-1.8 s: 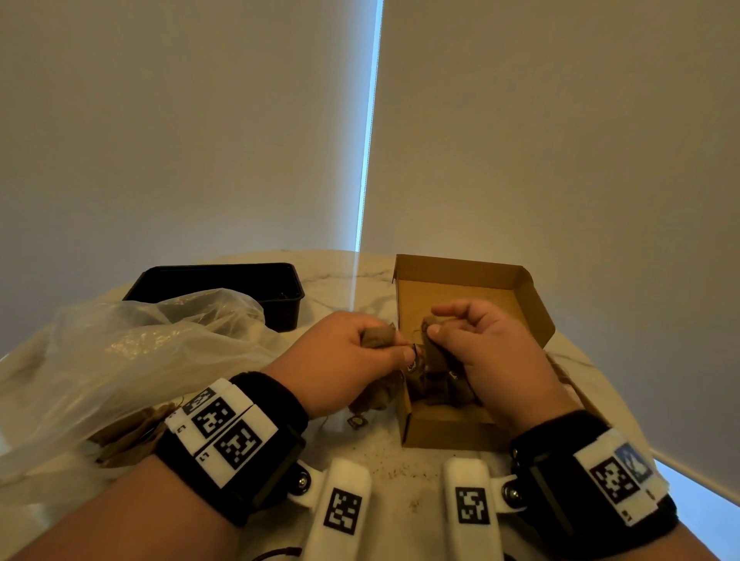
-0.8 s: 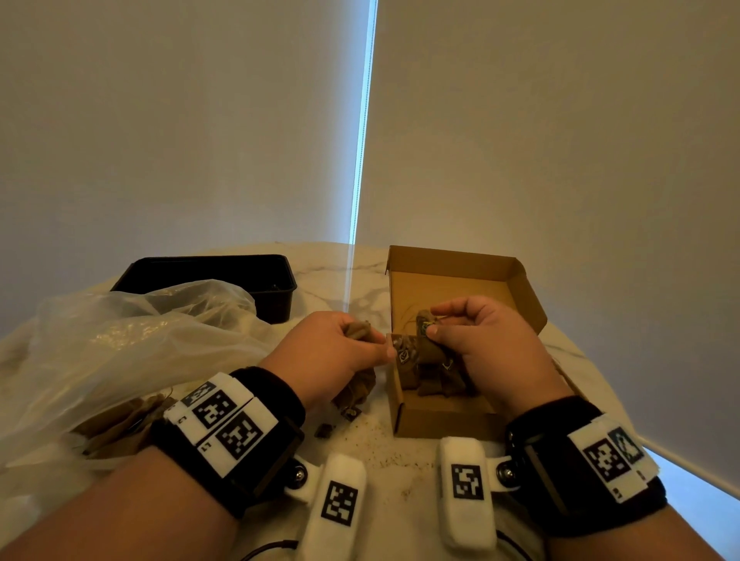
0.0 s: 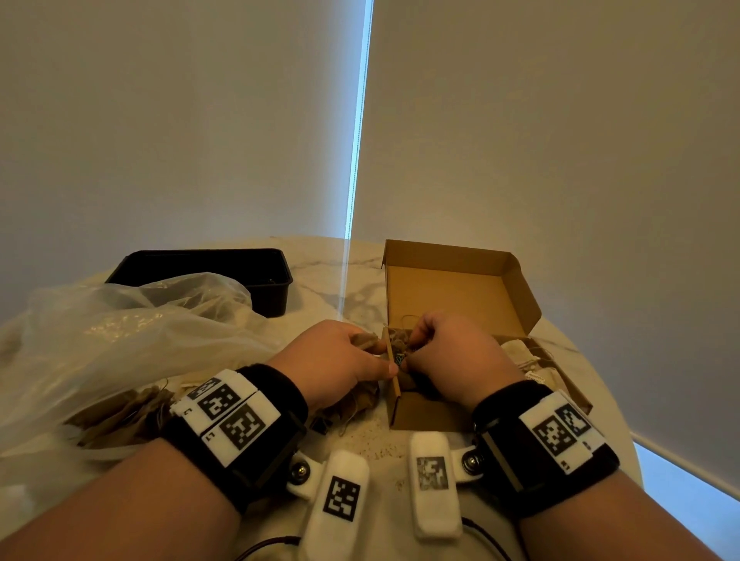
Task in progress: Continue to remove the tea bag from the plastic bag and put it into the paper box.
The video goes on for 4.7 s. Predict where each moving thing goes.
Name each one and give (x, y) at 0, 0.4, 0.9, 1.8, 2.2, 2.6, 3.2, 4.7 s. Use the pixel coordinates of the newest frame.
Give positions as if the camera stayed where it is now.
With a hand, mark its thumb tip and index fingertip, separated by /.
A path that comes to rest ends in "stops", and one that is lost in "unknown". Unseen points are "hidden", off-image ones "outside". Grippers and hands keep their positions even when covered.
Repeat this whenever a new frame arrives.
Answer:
bunch of brown tea bags: (356, 393) (352, 369) (349, 381) (331, 346) (343, 372) (349, 394) (334, 349) (361, 375)
brown tea bag with tag: hidden hidden (356, 345) (405, 318) (416, 314) (417, 313) (406, 352) (421, 321)
left hand: (402, 365)/(391, 357) (376, 282)/(381, 328) (346, 263)/(410, 333) (330, 274)/(347, 304) (401, 334)/(395, 337) (394, 363)/(399, 363) (354, 303)/(358, 314) (402, 330)/(401, 337)
right hand: (406, 361)/(405, 345) (404, 321)/(407, 303) (356, 353)/(336, 317) (406, 300)/(402, 307) (420, 295)/(412, 302) (422, 291)/(412, 297) (398, 312)/(361, 323) (423, 298)/(418, 284)

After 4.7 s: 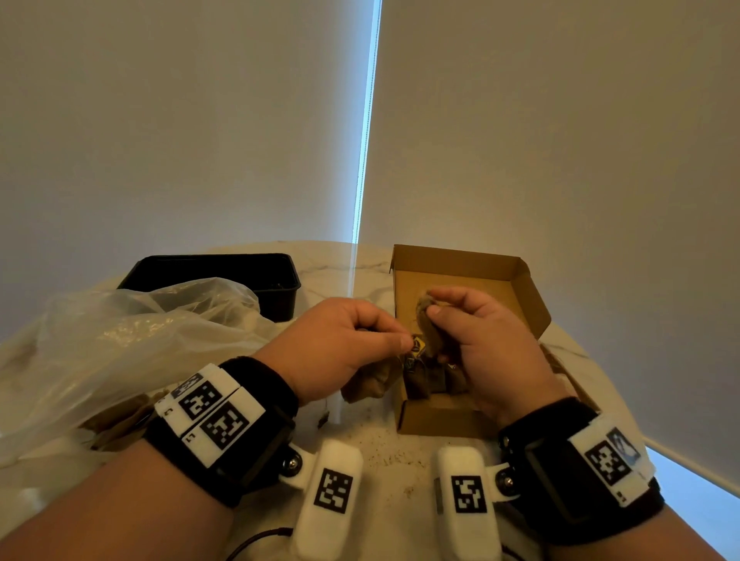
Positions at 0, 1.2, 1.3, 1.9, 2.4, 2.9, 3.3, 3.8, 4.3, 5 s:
bunch of brown tea bags: (370, 381) (357, 408) (359, 409) (360, 408) (352, 362) (360, 374) (350, 368) (349, 342) (339, 325) (353, 365)
brown tea bag with tag: (430, 327) (439, 380) stops
brown tea bag with tag: hidden hidden hidden hidden hidden (375, 351) (417, 318) (410, 337) (408, 369) (446, 309)
left hand: (411, 336)/(409, 343) (413, 374)/(410, 367) (414, 373)/(409, 366) (414, 378)/(409, 360) (332, 268)/(383, 316) (349, 274)/(382, 324) (370, 300)/(383, 326) (365, 286)/(372, 299) (346, 269)/(353, 279) (388, 318)/(387, 332)
right hand: (431, 304)/(426, 289) (435, 366)/(433, 352) (435, 369)/(431, 355) (439, 366)/(435, 358) (408, 329)/(410, 320) (384, 354)/(377, 326) (428, 322)/(418, 306) (418, 339)/(412, 306) (415, 383)/(373, 368) (452, 293)/(441, 251)

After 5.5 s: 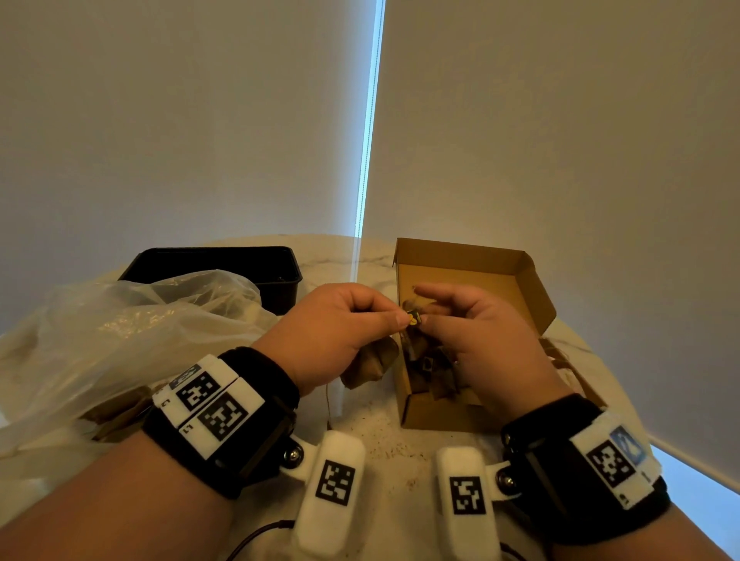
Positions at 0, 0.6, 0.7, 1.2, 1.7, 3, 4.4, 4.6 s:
bunch of brown tea bags: (369, 361) (363, 358) (362, 356) (364, 363) (354, 403) (354, 356) (328, 342) (327, 333)
brown tea bag with tag: (419, 327) (414, 333) (414, 333) (419, 319) (468, 362) hidden (459, 372) (459, 372)
left hand: (406, 312)/(408, 325) (404, 307)/(398, 318) (404, 298)/(396, 309) (399, 301)/(399, 320) (414, 362)/(400, 335) (343, 275)/(378, 313) (325, 268)/(322, 284) (329, 265)/(325, 264)
right hand: (422, 315)/(415, 284) (415, 315)/(409, 296) (417, 316)/(412, 299) (432, 304)/(426, 283) (471, 341)/(459, 332) (422, 317)/(417, 310) (453, 281)/(457, 267) (464, 279)/(468, 267)

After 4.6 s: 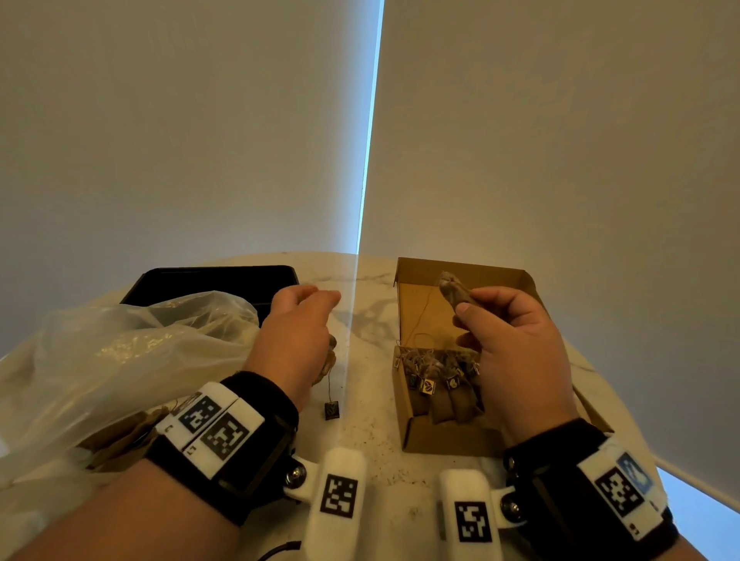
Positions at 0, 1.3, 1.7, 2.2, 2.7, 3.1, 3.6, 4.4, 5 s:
bunch of brown tea bags: (328, 356) (351, 366) (358, 371) (352, 380) (372, 402) (374, 379) (355, 401) (361, 425) (356, 393)
brown tea bag with tag: (457, 295) (437, 348) (452, 332) (446, 334) (443, 346) (411, 357) (469, 340) (482, 390) (484, 396)
left hand: (330, 288)/(326, 287) (387, 317)/(393, 321) (382, 328)/(389, 327) (379, 340)/(379, 344) (404, 371)/(408, 371) (401, 333)/(395, 333) (403, 354)/(391, 352) (416, 395)/(403, 352) (381, 309)/(380, 337)
right hand: (464, 302)/(468, 290) (450, 356)/(416, 311) (468, 312)/(433, 286) (454, 315)/(430, 290) (445, 333)/(426, 310) (413, 351)/(407, 321) (472, 321)/(467, 302) (485, 380)/(465, 371) (501, 326)/(494, 308)

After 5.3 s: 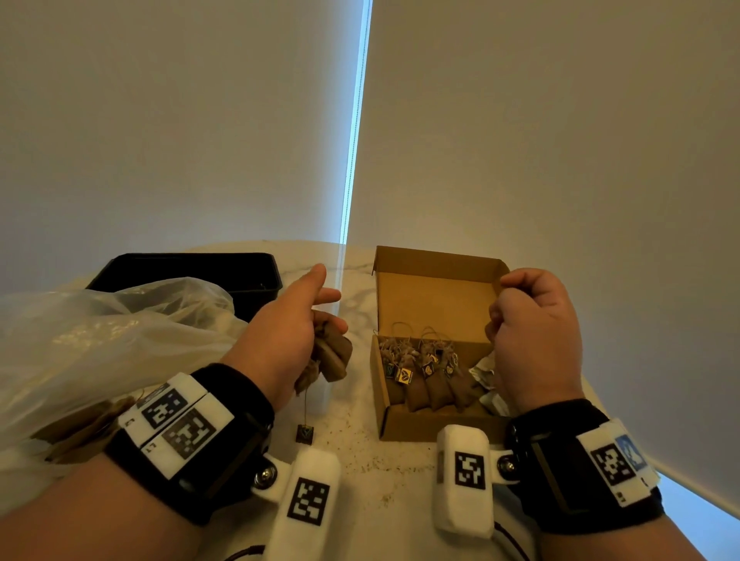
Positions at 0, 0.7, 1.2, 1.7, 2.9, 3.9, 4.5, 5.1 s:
bunch of brown tea bags: (327, 354) (338, 355) (334, 370) (341, 376) (301, 334) (320, 370) (318, 377) (334, 388)
brown tea bag with tag: hidden (356, 332) (375, 340) (387, 342) (468, 318) (412, 327) (407, 417) (436, 308)
left hand: (319, 264)/(344, 294) (324, 251)/(372, 284) (354, 274)/(373, 297) (350, 368)/(366, 314) (283, 304)/(300, 272) (347, 291)/(362, 305) (353, 297)/(366, 318) (349, 342)/(371, 345)
right hand: (501, 301)/(494, 282) (366, 338)/(370, 313) (381, 336)/(381, 309) (387, 328)/(389, 314) (475, 303)/(468, 294) (411, 317)/(403, 300) (406, 401)/(368, 391) (450, 314)/(428, 260)

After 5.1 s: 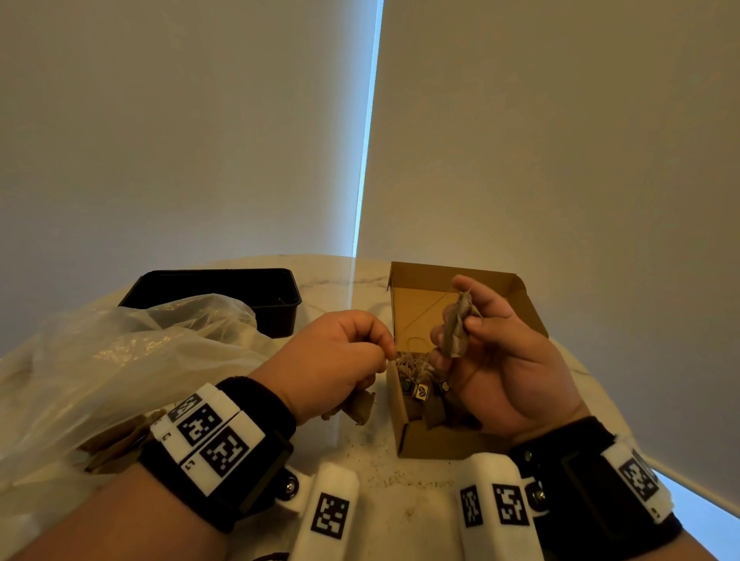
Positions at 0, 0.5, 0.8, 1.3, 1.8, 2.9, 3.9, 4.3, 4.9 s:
bunch of brown tea bags: (356, 404) (343, 407) (345, 401) (356, 390) (350, 388) (345, 399) (329, 401) hidden hidden
brown tea bag with tag: (457, 325) (451, 325) (441, 331) (400, 355) (431, 348) hidden hidden hidden hidden
left hand: (370, 358)/(392, 361) (390, 358)/(395, 359) (389, 351)/(397, 345) (393, 330)/(394, 331) (390, 316)/(380, 321) (357, 307)/(380, 337) (355, 300)/(369, 320) (398, 335)/(403, 339) (386, 332)/(392, 340)
right hand: (472, 332)/(447, 278) (461, 326)/(447, 285) (450, 326)/(438, 293) (409, 350)/(402, 319) (434, 337)/(431, 316) (401, 362)/(408, 349) (437, 334)/(432, 328) (438, 329)/(426, 311) (428, 343)/(398, 317)

